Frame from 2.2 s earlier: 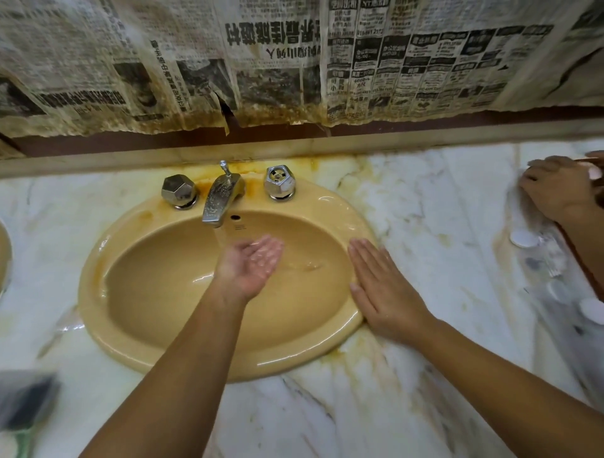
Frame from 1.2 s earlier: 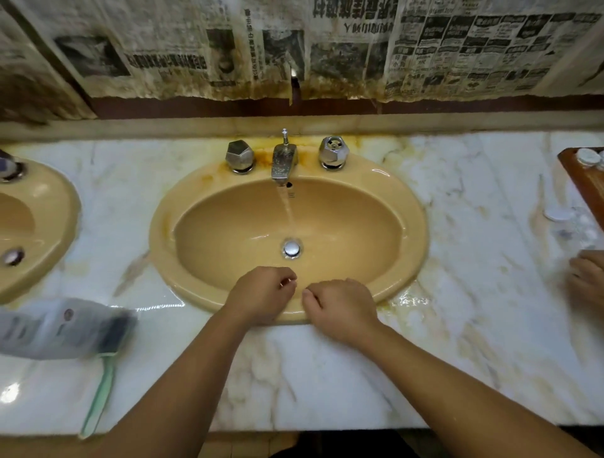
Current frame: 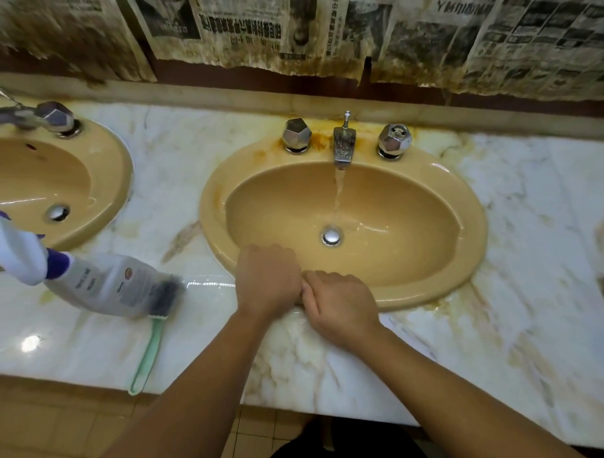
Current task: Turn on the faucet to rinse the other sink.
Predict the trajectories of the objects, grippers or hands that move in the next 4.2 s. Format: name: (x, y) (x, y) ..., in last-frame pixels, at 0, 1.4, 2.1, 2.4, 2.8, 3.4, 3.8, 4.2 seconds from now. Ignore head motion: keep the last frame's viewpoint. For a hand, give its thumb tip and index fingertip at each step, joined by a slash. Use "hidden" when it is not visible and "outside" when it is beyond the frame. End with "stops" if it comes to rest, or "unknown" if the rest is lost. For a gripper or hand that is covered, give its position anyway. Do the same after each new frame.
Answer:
left hand: (285, 263)/(287, 268) (242, 243)/(247, 225) (219, 226)/(207, 204) (213, 216)/(204, 203) (215, 216)/(204, 200) (210, 212)/(206, 195) (219, 210)/(206, 187) (237, 190)/(218, 163)
right hand: (306, 287)/(314, 298) (340, 187)/(321, 182) (345, 189)/(327, 188) (295, 225)/(276, 231) (323, 197)/(302, 196) (255, 164)/(235, 165) (289, 182)/(283, 175) (316, 178)/(296, 176)

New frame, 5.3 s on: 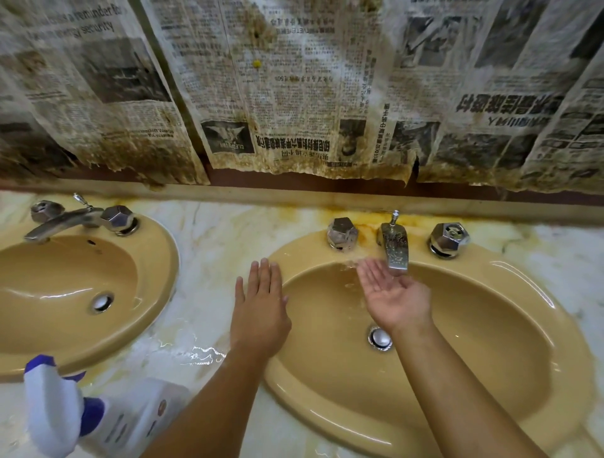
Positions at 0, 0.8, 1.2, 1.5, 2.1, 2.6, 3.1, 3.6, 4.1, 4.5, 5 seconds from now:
left hand: (279, 294)/(270, 265) (287, 289)/(281, 259) (291, 281)/(282, 250) (297, 278)/(284, 246) (298, 279)/(286, 244) (301, 278)/(291, 242) (302, 279)/(295, 245) (327, 274)/(328, 253) (327, 265)/(322, 242) (329, 265)/(323, 238) (331, 265)/(326, 237)
right hand: (398, 272)/(370, 259) (397, 272)/(375, 260) (311, 265)/(316, 240) (388, 299)/(378, 297) (395, 283)/(369, 269) (408, 276)/(399, 264) (414, 293)/(396, 277) (412, 281)/(398, 274) (445, 234)/(420, 230) (395, 242)/(390, 223) (434, 239)/(410, 235)

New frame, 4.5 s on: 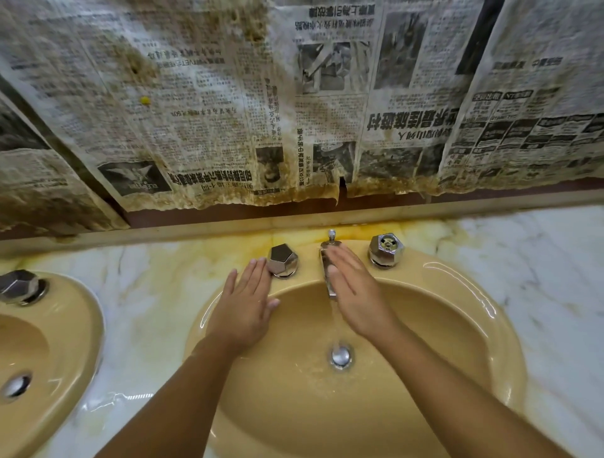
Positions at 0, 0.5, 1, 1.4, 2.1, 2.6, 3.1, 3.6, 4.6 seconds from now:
right hand: (332, 267)/(326, 246) (367, 259)/(346, 257) (331, 281)/(335, 264) (365, 301)/(351, 295) (353, 313)/(338, 306) (330, 323)/(318, 313) (356, 315)/(340, 305) (390, 275)/(370, 264) (348, 311)/(335, 306)

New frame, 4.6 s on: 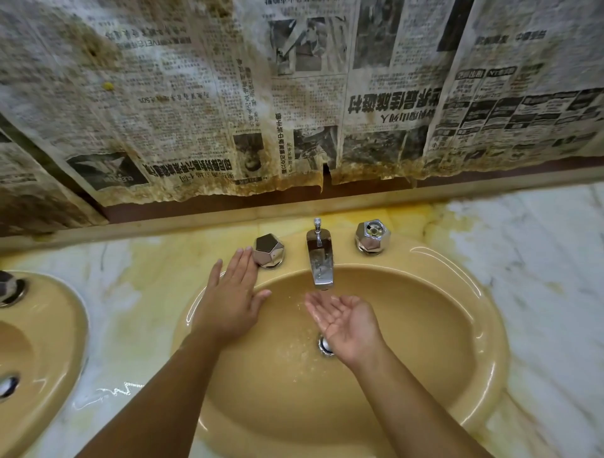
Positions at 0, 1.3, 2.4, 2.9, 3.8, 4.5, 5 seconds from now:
left hand: (266, 287)/(252, 256) (265, 286)/(254, 254) (265, 286)/(252, 256) (264, 285)/(253, 255) (237, 305)/(240, 272) (231, 307)/(235, 273) (230, 308)/(236, 273)
right hand: (335, 299)/(322, 295) (353, 288)/(331, 282) (342, 311)/(323, 313) (386, 242)/(357, 242) (340, 285)/(326, 278) (336, 284)/(323, 280) (332, 285)/(302, 281)

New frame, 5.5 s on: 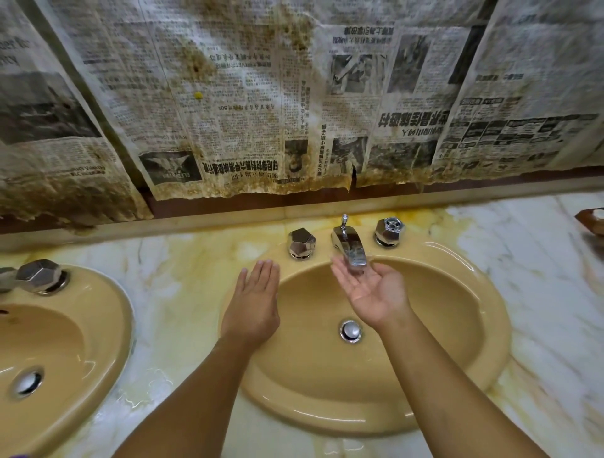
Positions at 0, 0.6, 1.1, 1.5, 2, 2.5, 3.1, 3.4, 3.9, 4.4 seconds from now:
left hand: (270, 295)/(272, 265) (299, 279)/(282, 248) (302, 286)/(286, 246) (300, 289)/(286, 246) (299, 291)/(286, 246) (306, 279)/(287, 246) (284, 279)/(285, 254) (301, 271)/(280, 251) (305, 266)/(281, 252) (305, 267)/(281, 249)
right hand: (372, 268)/(350, 263) (368, 269)/(352, 268) (370, 276)/(350, 281) (368, 281)/(351, 284) (352, 227)/(338, 228) (369, 245)/(363, 232) (376, 268)/(371, 256) (382, 238)/(378, 221) (383, 242)/(379, 224) (369, 230)/(390, 229)

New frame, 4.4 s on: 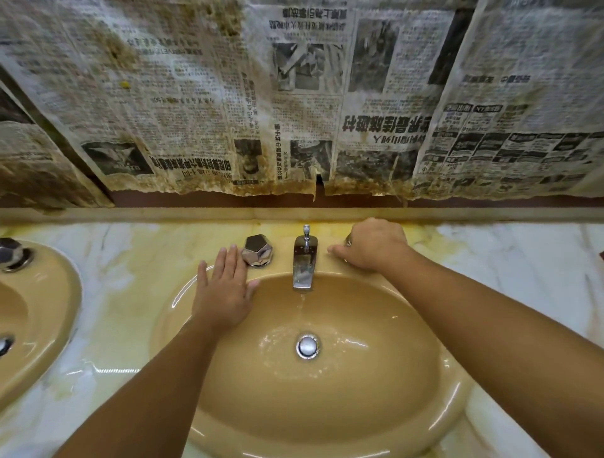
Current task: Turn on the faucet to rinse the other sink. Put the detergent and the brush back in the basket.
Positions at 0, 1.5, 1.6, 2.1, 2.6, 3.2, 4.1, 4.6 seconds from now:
left hand: (254, 277)/(239, 252) (247, 306)/(238, 279) (246, 313)/(237, 287) (225, 374)/(221, 334) outside/(146, 445) outside outside outside
right hand: (330, 246)/(359, 246) (322, 305)/(337, 272) (313, 318)/(326, 286) (260, 380)/(267, 347) outside/(190, 436) outside outside outside

